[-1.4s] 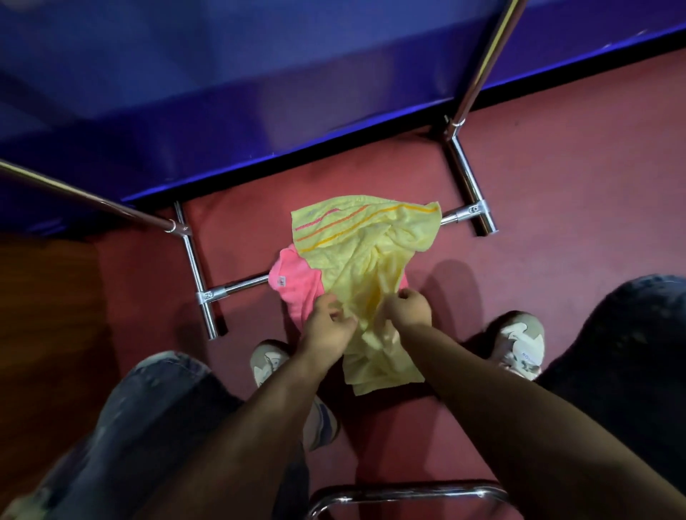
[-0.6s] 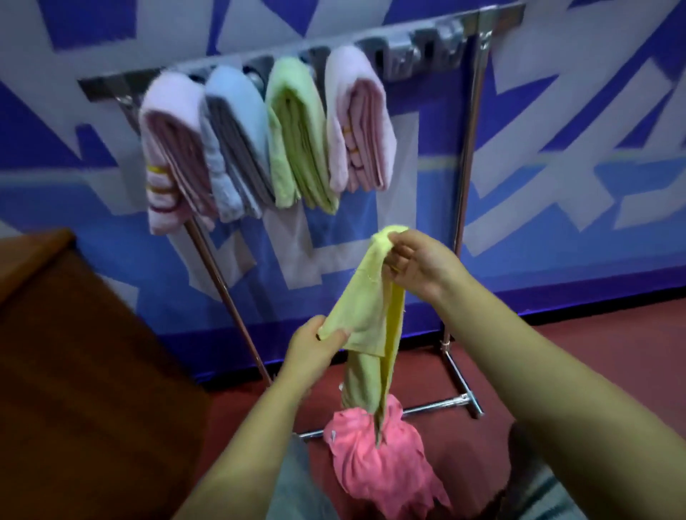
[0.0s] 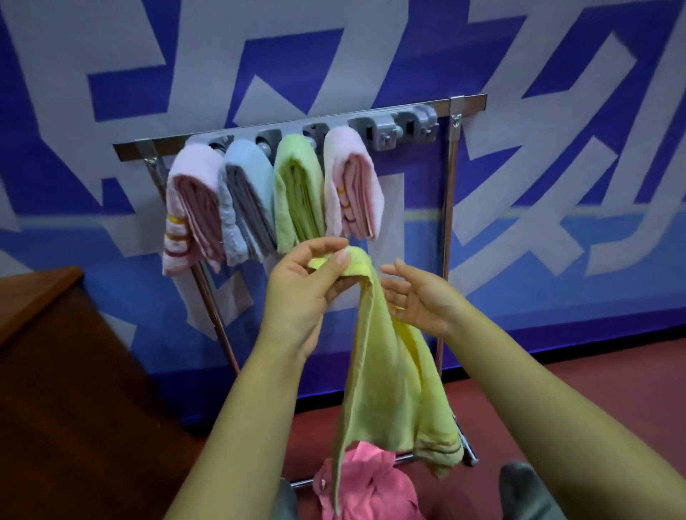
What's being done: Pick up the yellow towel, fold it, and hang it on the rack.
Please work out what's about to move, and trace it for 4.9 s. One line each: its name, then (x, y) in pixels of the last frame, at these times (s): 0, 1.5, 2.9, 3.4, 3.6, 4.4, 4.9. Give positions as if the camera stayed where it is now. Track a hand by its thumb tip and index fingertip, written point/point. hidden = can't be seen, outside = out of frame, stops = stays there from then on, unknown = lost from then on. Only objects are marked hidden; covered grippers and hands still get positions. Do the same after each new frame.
yellow striped towel: (388, 370) (357, 380) (301, 335) (346, 348) (340, 360) (367, 389) (369, 389)
left hand: (346, 254)/(347, 246) (233, 278)/(236, 266) (252, 185)/(249, 183) (178, 228)/(182, 232) (192, 254)/(198, 258) (347, 280)/(345, 276) (348, 291)/(364, 273)
right hand: (390, 261)/(377, 270) (434, 287)/(433, 288) (360, 333)/(358, 339) (453, 241)/(455, 254) (461, 237)/(459, 248) (357, 273)/(353, 276) (360, 277)/(352, 275)

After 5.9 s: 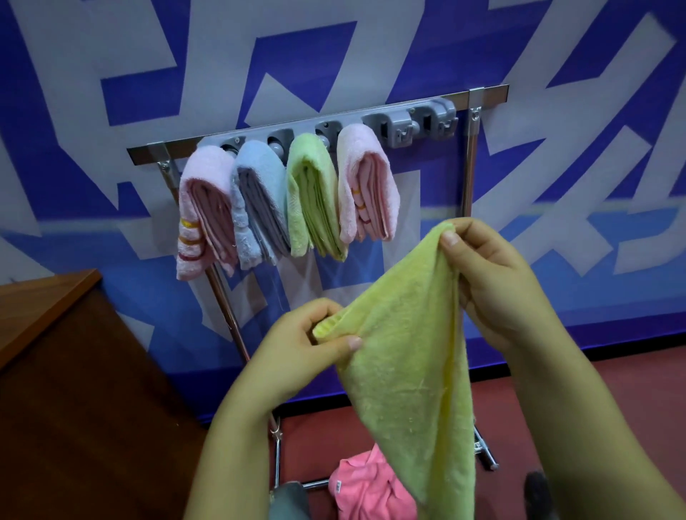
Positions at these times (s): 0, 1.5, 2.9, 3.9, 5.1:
yellow striped towel: (413, 370) (396, 393) (394, 381) (386, 371) (385, 345)
left hand: (366, 345)/(351, 336) (370, 286)/(373, 288) (358, 311)/(352, 296) (378, 270)/(371, 234) (306, 239)/(371, 220)
right hand: (439, 231)/(433, 240) (380, 279)/(373, 272) (410, 292)/(395, 276) (409, 300)/(386, 281) (391, 339)/(414, 325)

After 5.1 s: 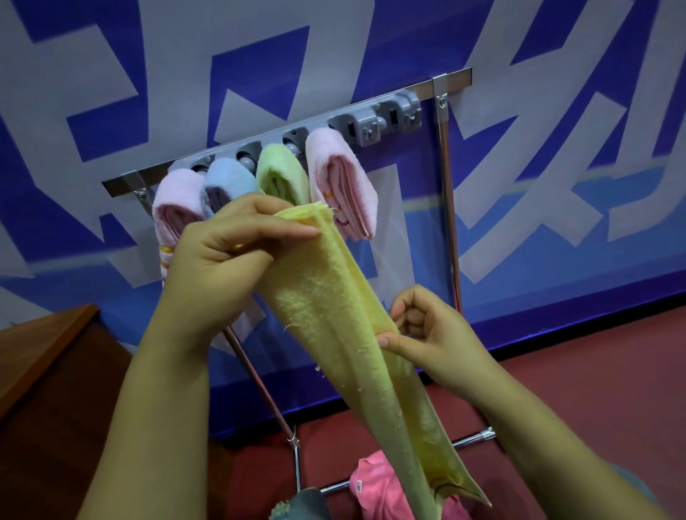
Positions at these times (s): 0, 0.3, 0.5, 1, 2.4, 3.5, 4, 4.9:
yellow striped towel: (359, 348) (359, 349) (345, 338) (332, 327) (371, 447) (359, 407) (369, 375) (335, 386)
left hand: (267, 254)/(320, 230) (270, 225)/(326, 209) (260, 209)/(305, 185) (245, 195)/(281, 165) (302, 339)/(310, 341) (334, 303)/(332, 262) (321, 293)/(308, 260) (308, 283)/(302, 253)
right hand: (371, 340)/(391, 323) (396, 343)/(381, 350) (391, 360)/(368, 369) (370, 361)/(389, 369) (362, 363)/(349, 334) (363, 323)/(345, 285) (368, 307)/(344, 276) (356, 315)/(328, 264)

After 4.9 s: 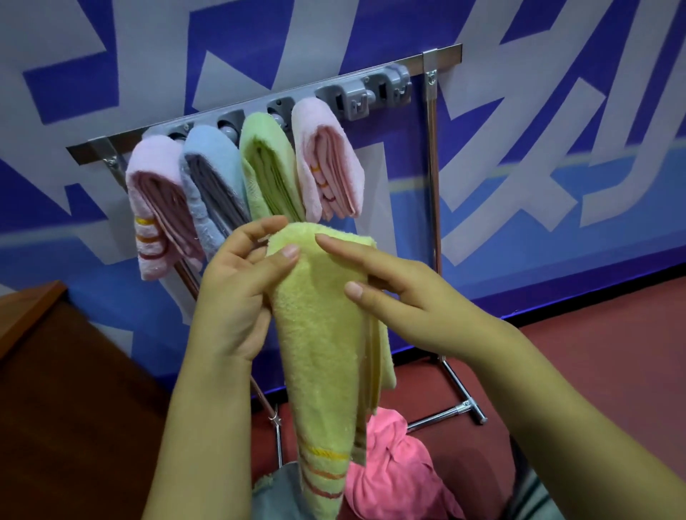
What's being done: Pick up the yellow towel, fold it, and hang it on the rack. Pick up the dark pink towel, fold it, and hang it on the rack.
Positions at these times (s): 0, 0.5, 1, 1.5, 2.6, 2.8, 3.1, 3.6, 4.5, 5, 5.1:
yellow striped towel: (325, 354) (342, 314) (361, 293) (401, 243) (349, 52) (353, 29) (385, 55) (383, 109) hidden hidden hidden
dark pink towel: (394, 472) (394, 472) (394, 472) (394, 472) (394, 472) (394, 472) (394, 472) (394, 472) (394, 472) (375, 425) (377, 431)
left hand: (297, 252)/(290, 222) (318, 228)/(301, 191) (351, 182)/(351, 150) (366, 150)/(364, 109) (248, 211)/(218, 189) (360, 108)/(331, 84) (362, 113)/(363, 82) (356, 109)/(366, 83) (374, 418)/(369, 401) (375, 458)/(371, 450) (376, 463)/(373, 454)
right hand: (346, 284)/(319, 232) (377, 246)/(352, 222) (384, 249)/(370, 214) (397, 204)/(387, 183) outside/(327, 7) outside (422, 17)/outside (414, 153)/(424, 149) (395, 372)/(398, 374) (418, 471)/(424, 473) (421, 479)/(431, 479)

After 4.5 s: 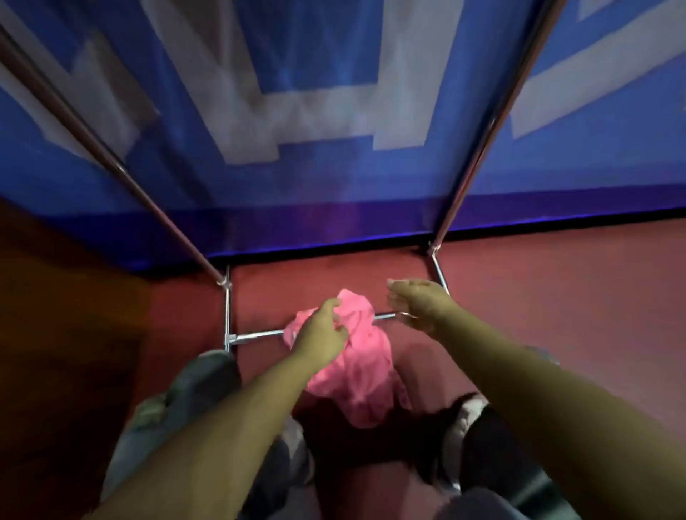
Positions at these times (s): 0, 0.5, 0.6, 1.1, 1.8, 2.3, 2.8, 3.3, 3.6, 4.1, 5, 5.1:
dark pink towel: (354, 359) (341, 331) (342, 333) (341, 328) (297, 464) hidden hidden hidden hidden hidden hidden hidden
left hand: (342, 331)/(340, 306) (333, 354)/(330, 342) (334, 357)/(331, 345) (339, 367)/(334, 352) (315, 299)/(329, 273) unknown
right hand: (387, 282)/(391, 287) (377, 367)/(382, 368) (377, 373)/(387, 372) (355, 365)/(358, 367) (358, 240)/(352, 246) (396, 315)/(392, 283) unknown

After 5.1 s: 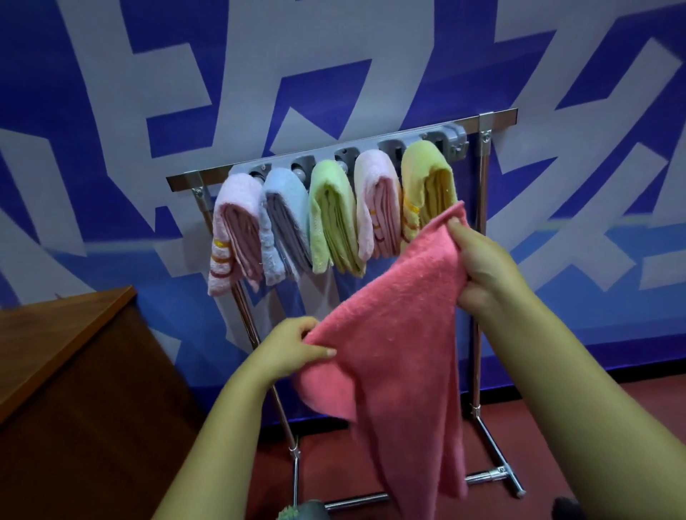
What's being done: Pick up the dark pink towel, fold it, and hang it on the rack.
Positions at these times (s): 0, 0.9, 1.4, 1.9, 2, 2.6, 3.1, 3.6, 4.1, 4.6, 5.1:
dark pink towel: (402, 354) (384, 359) (407, 394) (408, 402) (400, 401) (405, 403) (419, 384) (410, 366) (402, 363) (408, 393) (406, 401)
left hand: (334, 354)/(327, 344) (254, 264)/(268, 262) (314, 289)/(317, 293) (386, 294)/(391, 301) (384, 296)/(390, 299) (382, 324)/(402, 295) (398, 362)/(395, 340) (347, 304)/(341, 301) (326, 301)/(315, 282) (351, 297)/(343, 293) (380, 296)/(381, 289)
right hand: (439, 219)/(422, 226) (505, 228)/(491, 233) (439, 260)/(439, 266) (388, 288)/(392, 301) (387, 291)/(390, 302) (390, 310)/(395, 303) (419, 275)/(419, 281) (456, 249)/(457, 251) (486, 267)/(479, 259) (420, 284)/(430, 288) (386, 302)/(390, 299)

